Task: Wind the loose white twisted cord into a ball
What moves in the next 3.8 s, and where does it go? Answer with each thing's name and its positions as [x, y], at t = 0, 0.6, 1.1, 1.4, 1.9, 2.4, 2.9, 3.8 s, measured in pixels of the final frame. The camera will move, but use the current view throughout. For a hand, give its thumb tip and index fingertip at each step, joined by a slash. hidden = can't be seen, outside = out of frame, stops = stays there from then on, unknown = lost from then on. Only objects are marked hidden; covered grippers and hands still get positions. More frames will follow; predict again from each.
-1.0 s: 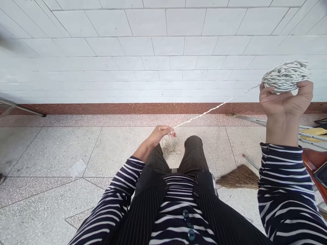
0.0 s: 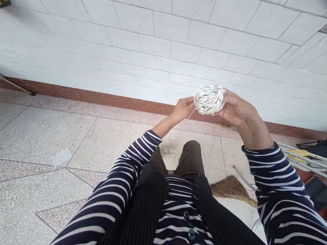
ball of white twisted cord: [209, 99] [194, 140] [202, 160] [203, 162] [198, 161] [203, 162] [201, 145] [190, 148]
left hand: [202, 103]/[203, 104] [183, 127]/[183, 129] [175, 139]/[176, 141] [169, 135]/[170, 136] [192, 152]/[194, 153] [172, 132]/[174, 133] [177, 139]/[180, 134] [181, 121]/[182, 125]
right hand: [214, 102]/[208, 91] [198, 146]/[195, 132] [207, 168]/[204, 151] [209, 169]/[204, 150] [203, 166]/[198, 149] [206, 165]/[198, 147] [204, 146]/[198, 135] [194, 148]/[190, 139]

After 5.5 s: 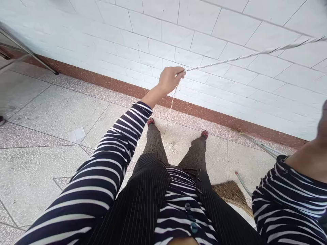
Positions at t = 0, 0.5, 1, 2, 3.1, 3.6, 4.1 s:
ball of white twisted cord: hidden [207, 138] [210, 149] [203, 146] [250, 106] [278, 77] [214, 104]
left hand: [183, 77]/[182, 82] [201, 123]/[202, 129] [199, 142]/[197, 144] [198, 131]/[193, 138] [181, 131]/[181, 134] [176, 139]/[177, 140] [204, 118]/[205, 123]

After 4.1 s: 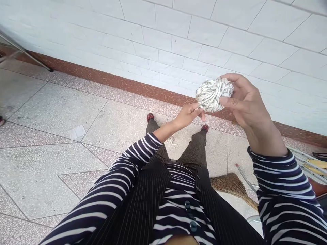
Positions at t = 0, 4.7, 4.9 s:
ball of white twisted cord: [214, 95] outside [248, 32]
left hand: [203, 110]/[205, 116] [178, 114]/[182, 111] [202, 97]/[205, 94]
right hand: [218, 103]/[223, 80] outside [244, 44]/[273, 18]

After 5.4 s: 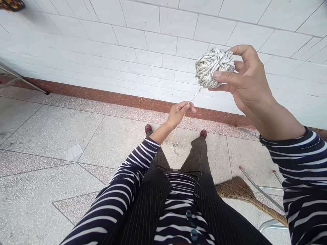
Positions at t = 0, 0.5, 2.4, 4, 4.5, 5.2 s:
ball of white twisted cord: [214, 67] [212, 74] [283, 18] [223, 61] [242, 77] [227, 75]
left hand: [191, 105]/[194, 108] [187, 112]/[189, 118] [202, 112]/[208, 112] [193, 84]/[193, 87] [186, 127]/[186, 130] [202, 133]/[197, 141]
right hand: [209, 78]/[230, 55] [213, 83]/[226, 63] unknown

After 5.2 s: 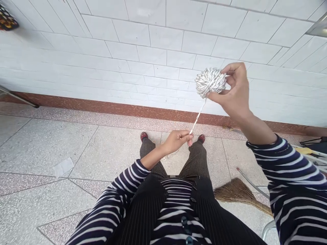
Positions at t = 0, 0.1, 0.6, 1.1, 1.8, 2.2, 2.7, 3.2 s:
ball of white twisted cord: [211, 82] [205, 91] [192, 137] [206, 108] [192, 147] [196, 145] [202, 135] [217, 143]
left hand: [194, 136]/[191, 145] [190, 136]/[186, 144] [186, 131]/[187, 133] [190, 138]/[188, 144] [189, 138]/[190, 139] [188, 137]/[191, 138] [176, 151]/[176, 148] [179, 150]/[179, 151]
right hand: [207, 95]/[222, 75] [203, 101]/[211, 86] [196, 141]/[194, 129] [204, 117]/[212, 99] [198, 151]/[189, 136] [202, 151]/[193, 133] [205, 141]/[200, 121] [215, 145]/[210, 122]

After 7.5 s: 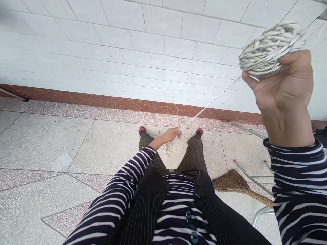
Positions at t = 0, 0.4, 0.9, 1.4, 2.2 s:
ball of white twisted cord: [270, 51] [215, 83] [227, 83] [221, 101] [214, 110]
left hand: [179, 132]/[180, 139] [195, 110]/[196, 101] [183, 122]/[184, 128] [176, 133]/[178, 138] [184, 145]/[182, 152]
right hand: [269, 60]/[272, 56] [222, 92]/[218, 70] [234, 88]/[236, 74] [227, 108]/[226, 95] [206, 117]/[217, 104]

